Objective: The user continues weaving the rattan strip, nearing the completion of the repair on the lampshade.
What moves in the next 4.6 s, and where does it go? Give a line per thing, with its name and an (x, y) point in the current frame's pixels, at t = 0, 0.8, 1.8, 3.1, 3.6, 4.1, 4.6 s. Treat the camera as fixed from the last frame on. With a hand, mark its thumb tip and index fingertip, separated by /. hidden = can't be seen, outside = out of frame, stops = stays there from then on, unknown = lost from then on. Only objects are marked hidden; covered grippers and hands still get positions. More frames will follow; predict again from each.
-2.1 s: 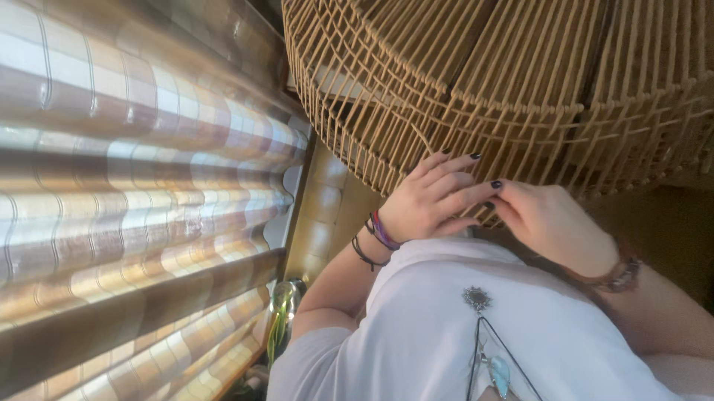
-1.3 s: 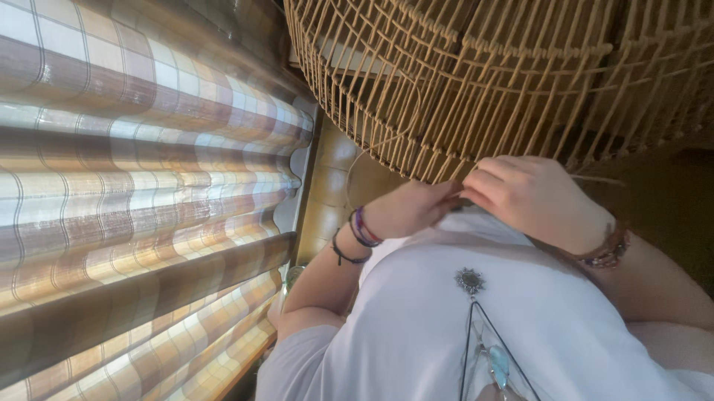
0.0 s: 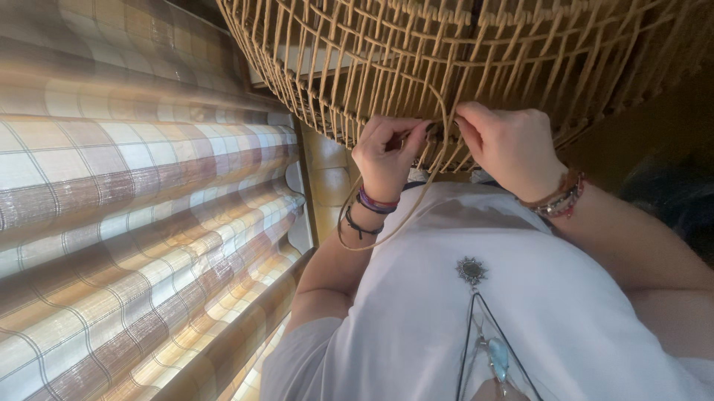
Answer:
thin rattan strip: (363, 248) (393, 263) (404, 248) (436, 233) (435, 235) (473, 125) (487, 119)
left hand: (424, 121)/(418, 124) (461, 126)/(453, 137) (500, 124)/(495, 132) (564, 125)/(571, 104) (567, 112)/(564, 125) (577, 117)/(561, 107) (604, 100)/(600, 114)
right hand: (465, 117)/(458, 114) (494, 137)/(483, 110) (524, 129)/(513, 106) (626, 119)/(628, 119) (591, 118)/(574, 89) (675, 93)/(676, 90) (639, 108)/(612, 73)

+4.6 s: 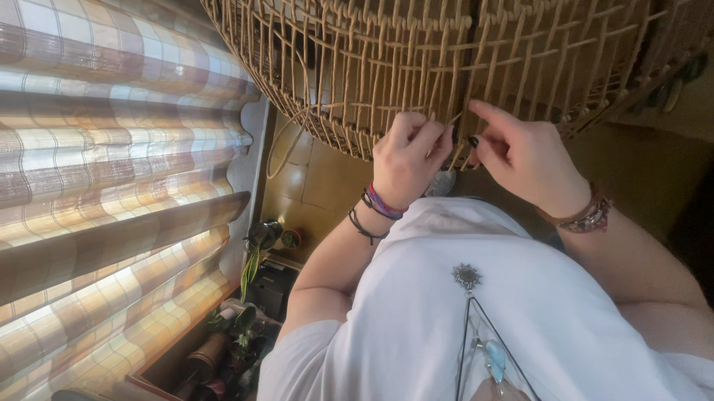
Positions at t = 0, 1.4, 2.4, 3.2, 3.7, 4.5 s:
thin rattan strip: (351, 106) (423, 110) (488, 102) (484, 98) (445, 101) (346, 85)
woven rattan lampshade: (441, 65) (450, 52) (451, 44) (390, 52) (390, 52) (376, 55)
left hand: (443, 126)/(435, 136) (419, 137)/(407, 135) (415, 129)/(397, 144) (294, 108)/(316, 75) (292, 92)/(296, 73) (295, 50)/(297, 59)
right hand: (478, 146)/(469, 107) (507, 107)/(521, 112) (546, 104)/(559, 121) (523, 94)/(577, 124) (487, 102)/(516, 90) (377, 90)/(386, 97)

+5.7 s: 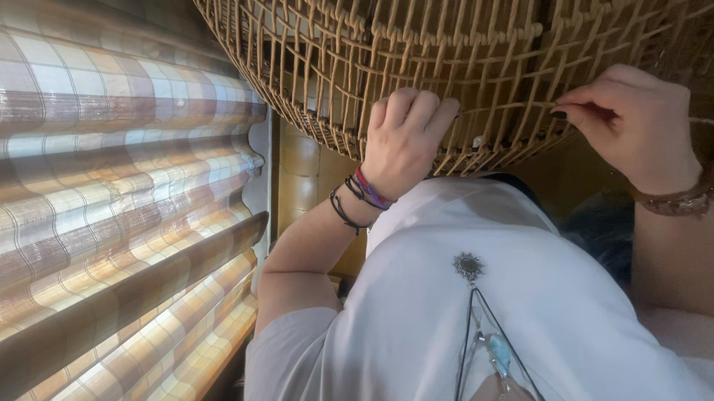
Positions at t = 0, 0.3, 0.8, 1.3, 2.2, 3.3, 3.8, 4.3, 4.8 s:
thin rattan strip: (513, 107) (515, 102) (498, 109) (514, 101) (535, 93) (514, 90) (553, 74) stops
woven rattan lampshade: (457, 67) (455, 61) (449, 58) (449, 58) (449, 58) (451, 51) outside outside outside
left hand: (420, 117)/(448, 107) (427, 116)/(446, 105) (406, 123)/(413, 123) (324, 148)/(354, 114) (330, 127)/(356, 86) (452, 134)/(458, 104) (485, 138)/(472, 113) (435, 146)/(436, 118) (276, 83)/(281, 48)
right hand: (562, 106)/(565, 102) (563, 96)/(567, 94) (551, 105)/(574, 110) (551, 94)/(604, 121) (573, 86)/(625, 115) (553, 86)/(591, 118) outside outside outside

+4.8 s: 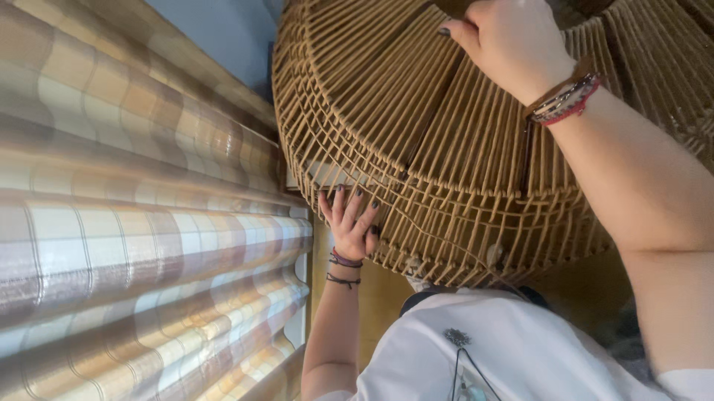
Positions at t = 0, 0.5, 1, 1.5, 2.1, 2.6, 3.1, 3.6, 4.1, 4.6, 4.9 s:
thin rattan strip: (463, 247) (438, 237) (413, 227) (439, 306) (366, 291) (416, 244) (403, 261) (415, 242) (415, 247) (396, 283) (386, 279)
woven rattan lampshade: (491, 128) (470, 152) (445, 198) stops
left hand: (372, 232)/(378, 207) (380, 245)/(383, 222) (468, 292)/(470, 261) (553, 344)/(545, 311) (431, 312)/(436, 292) (390, 277)/(390, 277) (394, 306)/(398, 299) (380, 243)/(385, 240) (395, 239)/(390, 243) (425, 265)/(434, 260) (413, 254)/(409, 264)
right hand: (449, 23)/(478, 36) (446, 132)/(455, 59) (485, 274)/(483, 267) (564, 310)/(572, 308) (464, 294)/(462, 286) (424, 263)/(429, 248) (404, 276)/(391, 274) (428, 248)/(423, 241) (418, 240)/(421, 237) (452, 276)/(450, 272) (446, 252)/(439, 241)

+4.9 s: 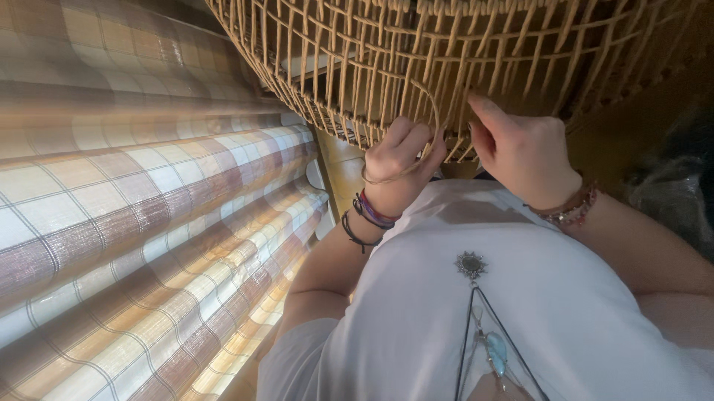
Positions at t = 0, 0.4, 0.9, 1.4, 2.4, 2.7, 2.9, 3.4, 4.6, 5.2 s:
thin rattan strip: (407, 170) (412, 173) (424, 176) (407, 171) (408, 153) (410, 154) (411, 152) (644, 60) (590, 69) (578, 73)
woven rattan lampshade: (452, 58) (452, 58) (452, 58) (452, 58) (452, 58) (452, 58) (452, 58) (485, 42) (499, 37) (511, 55)
left hand: (436, 131)/(433, 146) (463, 150)/(448, 140) (476, 118)/(470, 125) (530, 135)/(532, 111) (584, 103)/(581, 103) (570, 97)/(566, 110) (592, 87)/(570, 111) (561, 116)/(548, 124) (555, 133)/(545, 131) (381, 138)/(399, 91)
right hand: (479, 117)/(467, 104) (510, 121)/(504, 117) (511, 115)/(501, 97) (575, 127)/(564, 121) (624, 95)/(607, 93) (605, 98)/(587, 85) (604, 83)/(598, 89) outside (651, 54)/(657, 54) (632, 50)/(705, 66)

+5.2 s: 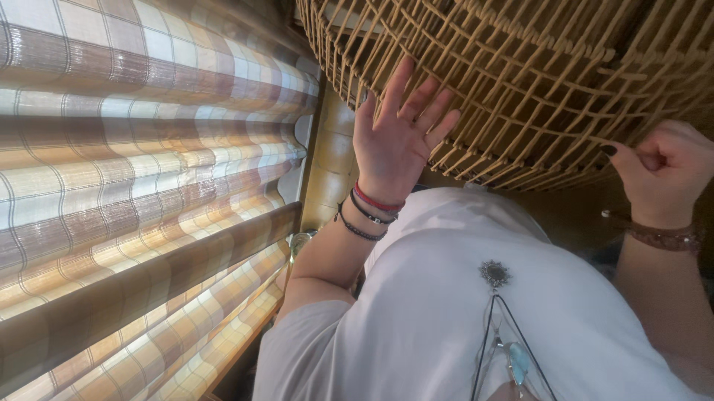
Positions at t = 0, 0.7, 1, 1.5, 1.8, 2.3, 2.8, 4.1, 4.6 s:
thin rattan strip: (558, 134) (571, 127) (573, 131) (577, 130) (576, 128) (572, 128) (566, 131) (628, 195) (574, 148)
left hand: (374, 94)/(409, 64) (381, 92)/(412, 59) (391, 109)/(423, 73) (435, 117)/(467, 83) (440, 121)/(467, 85) (373, 90)/(417, 67) (449, 133)/(450, 89) (623, 200)/(616, 203) (558, 152)/(558, 160)
right hand: (605, 135)/(646, 173) (615, 141)/(649, 177) (620, 139)/(650, 175) (621, 136)/(650, 173) (625, 139)/(651, 171) (616, 140)/(646, 174) (606, 140)/(628, 174) (646, 198)/(638, 189) (598, 149)/(597, 139)

